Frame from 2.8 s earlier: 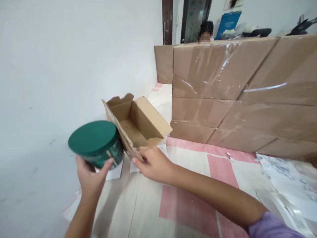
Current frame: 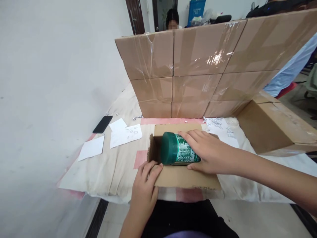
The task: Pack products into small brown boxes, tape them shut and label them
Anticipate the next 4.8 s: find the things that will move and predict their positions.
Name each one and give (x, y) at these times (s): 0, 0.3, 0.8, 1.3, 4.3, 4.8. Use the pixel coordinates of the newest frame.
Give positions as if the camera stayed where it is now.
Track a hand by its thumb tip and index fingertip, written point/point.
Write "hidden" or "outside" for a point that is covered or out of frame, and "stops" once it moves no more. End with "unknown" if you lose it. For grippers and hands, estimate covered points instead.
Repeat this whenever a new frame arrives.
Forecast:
small brown cardboard box: (182, 162) (182, 163) (183, 161) (181, 150) (183, 150) (184, 148)
left hand: (150, 184)/(163, 167) (149, 183)/(162, 166) (151, 182)/(163, 169) (155, 155)/(143, 138) unknown
right hand: (187, 167)/(175, 136) (185, 162)/(176, 139) (185, 148)/(180, 145) (212, 157)/(213, 134) (205, 151)/(198, 141) (204, 152)/(198, 142)

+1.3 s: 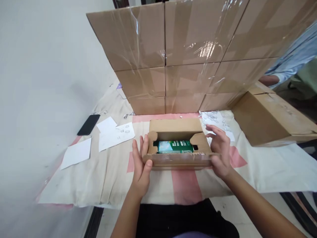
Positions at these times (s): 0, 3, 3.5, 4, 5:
small brown cardboard box: (178, 149) (177, 142) (178, 140) (160, 141) (160, 141)
right hand: (214, 156)/(214, 129) (205, 147)/(196, 137) (204, 149)/(196, 138) unknown

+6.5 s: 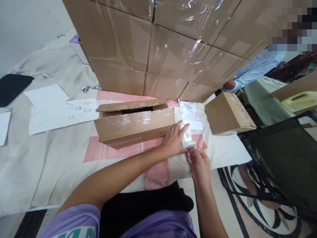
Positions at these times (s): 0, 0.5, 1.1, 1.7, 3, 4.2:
left hand: (190, 149)/(188, 124) (190, 149)/(188, 125) (190, 149)/(188, 125) (190, 148)/(187, 125) (189, 148)/(186, 124) (191, 150)/(192, 129)
right hand: (194, 145)/(194, 155) (192, 146)/(196, 156) (191, 148)/(194, 157) (192, 148)/(193, 157) (192, 149)/(193, 158) (199, 154)/(198, 161)

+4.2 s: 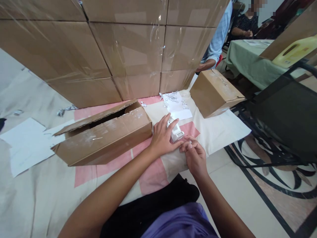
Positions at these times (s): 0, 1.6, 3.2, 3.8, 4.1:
small brown cardboard box: (103, 136) (103, 136) (103, 136) (103, 136) (96, 132)
left hand: (182, 141)/(178, 120) (180, 137)/(177, 137) (182, 143)/(174, 131) (69, 109)/(81, 117) unknown
right hand: (189, 144)/(190, 151) (188, 145)/(190, 153) (171, 142)/(170, 141) (116, 133)/(111, 115) (103, 131)/(89, 115)

